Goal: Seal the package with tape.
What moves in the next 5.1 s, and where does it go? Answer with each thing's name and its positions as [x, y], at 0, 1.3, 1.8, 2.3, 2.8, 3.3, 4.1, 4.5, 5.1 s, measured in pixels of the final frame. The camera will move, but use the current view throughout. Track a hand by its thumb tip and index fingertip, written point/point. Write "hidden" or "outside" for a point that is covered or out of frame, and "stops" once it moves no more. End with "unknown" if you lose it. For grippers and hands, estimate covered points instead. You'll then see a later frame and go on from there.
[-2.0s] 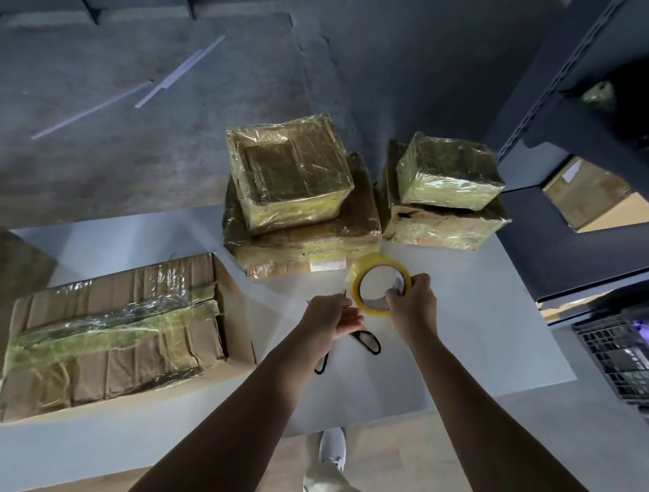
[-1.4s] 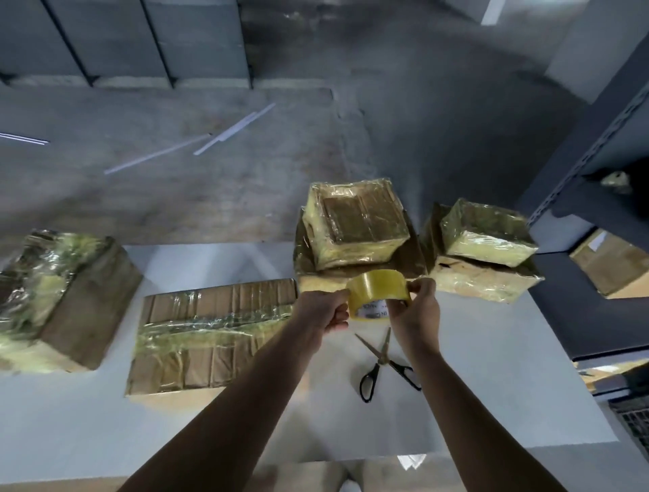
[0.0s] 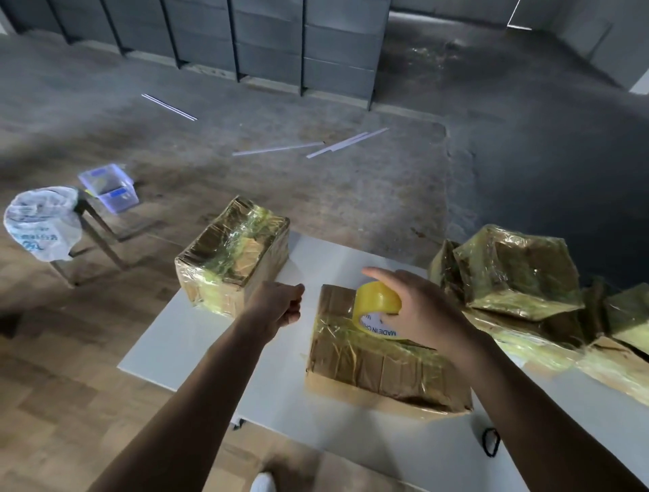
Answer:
yellow packing tape roll: [377, 309] [373, 329] [368, 326] [365, 324] [364, 325] [366, 320] [427, 328] [434, 324] [455, 335]
left hand: [303, 292]/[296, 297] [292, 304]/[287, 319] [308, 314]/[304, 332] [320, 318]/[311, 341] [309, 314]/[320, 327] [327, 303]/[319, 312] [338, 304]/[320, 295] [360, 321]/[342, 307] [380, 316]/[371, 310]
right hand: [378, 316]/[364, 269] [360, 318]/[345, 301] [355, 323]/[344, 302] [357, 324]/[346, 303] [354, 328]/[347, 304] [366, 322]/[347, 294] [425, 322]/[403, 279] [440, 339]/[445, 299] [456, 330]/[432, 292]

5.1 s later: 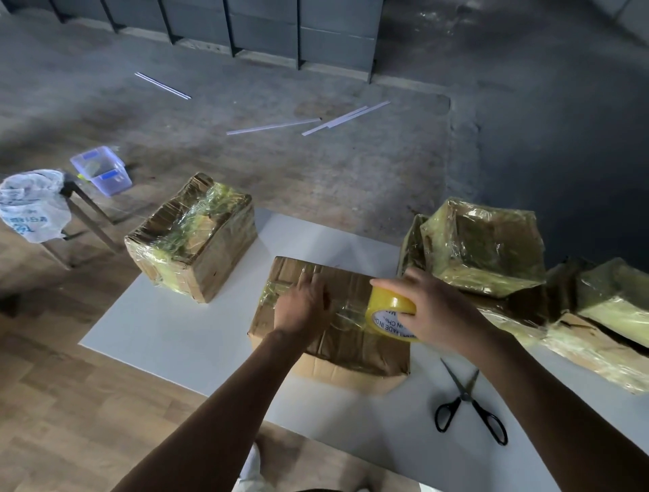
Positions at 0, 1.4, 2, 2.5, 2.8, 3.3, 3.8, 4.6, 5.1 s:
yellow packing tape roll: [391, 312] [428, 313] [451, 326] [449, 331] [468, 345] [429, 352] [428, 354] [431, 346] [417, 278]
brown cardboard box with taped seam: [333, 323] [331, 321] [332, 320] [332, 319] [333, 319] [333, 321] [340, 325] [332, 318] [350, 297]
left hand: [326, 293]/[319, 288] [389, 314]/[367, 299] [400, 315]/[367, 299] [409, 314]/[402, 306] [418, 316]/[398, 304] [417, 324]/[398, 292] [410, 355]/[396, 311] [368, 379]/[379, 314] [352, 336]/[328, 268]
right hand: [395, 307]/[370, 268] [438, 319]/[430, 280] [461, 323]/[430, 292] [460, 334]/[433, 298] [479, 351]/[452, 311] [435, 347]/[411, 320] [434, 350]/[414, 315] [434, 343]/[418, 309] [425, 282]/[414, 249]

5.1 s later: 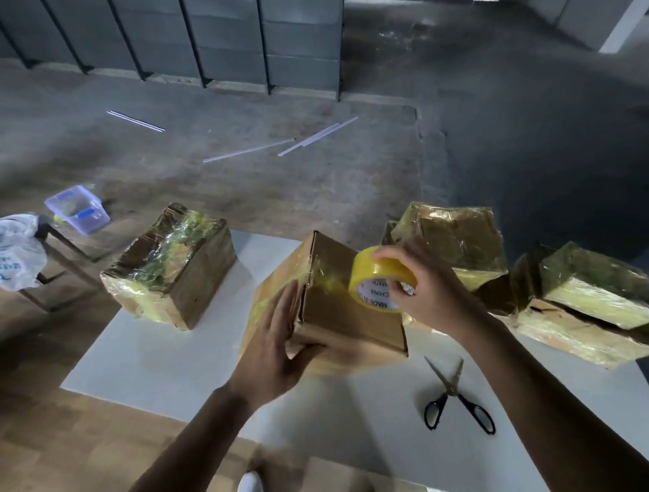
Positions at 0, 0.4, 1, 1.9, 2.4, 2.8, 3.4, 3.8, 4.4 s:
yellow packing tape roll: [381, 279] [321, 271] [309, 273] [333, 271] [336, 269] [373, 290] [369, 308] [354, 290] [289, 284]
brown cardboard box with taped seam: [319, 304] [299, 307] [272, 304] [266, 301] [266, 304] [268, 302] [270, 302] [275, 299] [278, 325]
left hand: [327, 341]/[298, 279] [279, 362]/[279, 272] [244, 364]/[248, 279] [276, 332]/[283, 263] [295, 353]/[293, 276] [297, 340]/[318, 271] [322, 338]/[337, 283] [319, 336]/[315, 287] [252, 360]/[255, 277]
right hand: [390, 283]/[374, 253] [337, 268]/[307, 231] [314, 264]/[280, 235] [342, 257]/[299, 237] [347, 273]/[332, 235] [381, 289]/[349, 259] [379, 305]/[353, 271] [367, 295]/[341, 256] [299, 294]/[287, 253]

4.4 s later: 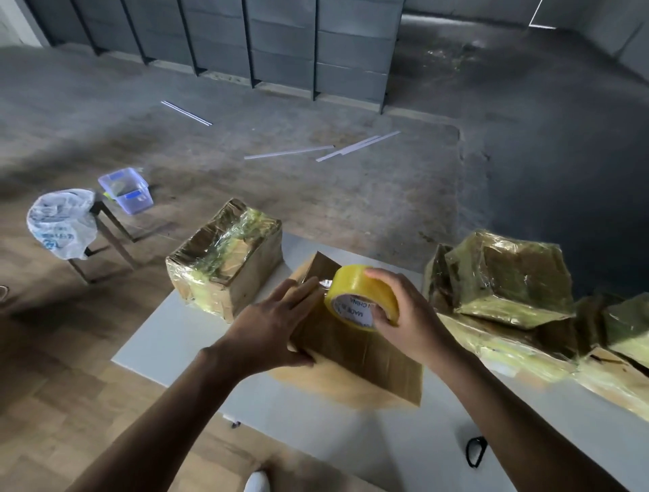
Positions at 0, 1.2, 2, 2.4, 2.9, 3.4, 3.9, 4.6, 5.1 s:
yellow packing tape roll: [361, 298] [391, 333] [420, 341] [420, 341] [429, 345] [457, 372] [447, 394] [474, 347] [398, 281]
brown cardboard box with taped seam: [343, 337] [342, 342] [339, 340] [341, 341] [340, 342] [344, 344] [349, 346] [380, 336] [349, 320]
left hand: [313, 368]/[325, 285] [318, 379]/[333, 303] [334, 381]/[354, 309] [347, 369]/[371, 316] [345, 373]/[382, 326] [377, 399]/[409, 335] [407, 391]/[425, 338] [393, 370]/[430, 320] [331, 339]/[355, 266]
right hand: [368, 309]/[365, 268] [396, 321]/[369, 290] [432, 335]/[398, 299] [430, 345]/[411, 306] [442, 357]/[424, 311] [466, 372]/[442, 333] [446, 390]/[435, 355] [480, 347]/[473, 294] [407, 288]/[405, 252]

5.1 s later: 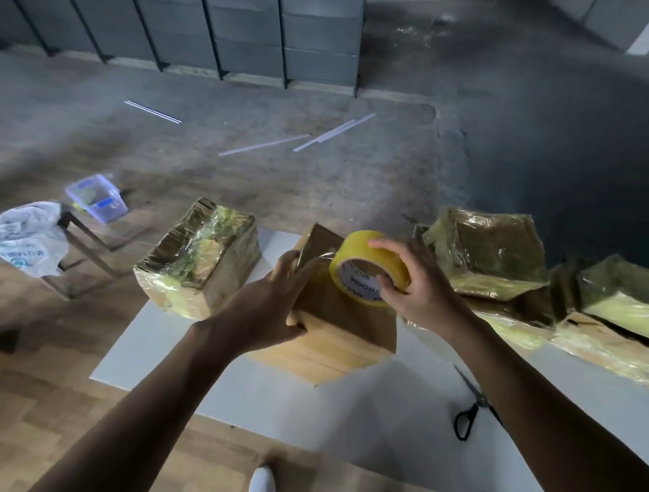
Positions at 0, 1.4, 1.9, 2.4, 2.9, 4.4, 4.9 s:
yellow packing tape roll: [368, 268] [366, 303] [411, 328] [418, 356] [411, 354] [383, 324] [411, 339]
brown cardboard box with taped seam: [322, 312] [320, 328] [324, 323] [326, 323] [325, 323] [316, 318] [331, 318]
left hand: [307, 333]/[323, 257] [316, 363]/[321, 265] [311, 367]/[326, 272] [326, 341]/[370, 288] [333, 367]/[385, 311] [285, 359]/[322, 289] [347, 354]/[365, 292]
right hand: [378, 274]/[373, 238] [352, 290]/[344, 259] [417, 328]/[389, 291] [414, 344]/[393, 307] [411, 349]/[389, 314] [388, 318]/[358, 292] [419, 339]/[397, 305]

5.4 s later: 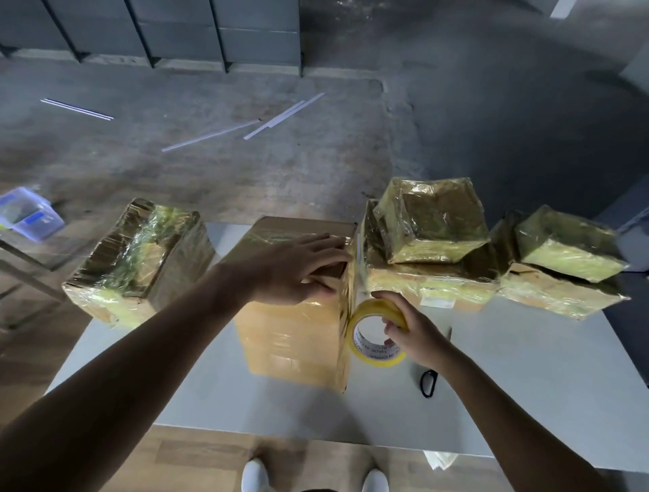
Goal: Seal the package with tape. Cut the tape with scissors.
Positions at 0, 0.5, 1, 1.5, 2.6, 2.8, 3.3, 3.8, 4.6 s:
yellow packing tape roll: [377, 333] [367, 348] [344, 368] [374, 358] [370, 362] [376, 366] [387, 371] [385, 381] [382, 393]
brown cardboard box with taped seam: [292, 302] [301, 299] [264, 340] [263, 343] [265, 338] stops
black-handled scissors: [438, 365] [438, 365] [438, 365] [438, 365] [438, 365] [438, 365] [438, 365] [438, 365] [428, 357]
left hand: [333, 288]/[355, 251] [295, 286]/[245, 233] [257, 279]/[234, 294] [252, 282]/[220, 298] [370, 402]/[365, 370] [370, 388]/[373, 382] [379, 394]/[383, 388] [380, 405]/[384, 395] [376, 422]/[377, 415]
right hand: [387, 325]/[370, 297] [377, 346]/[363, 309] [347, 353]/[339, 323] [379, 339]/[369, 330] [380, 344]/[372, 336] [378, 346]/[375, 339] [441, 354]/[440, 345] [438, 372]/[453, 361] [440, 379]/[440, 373]

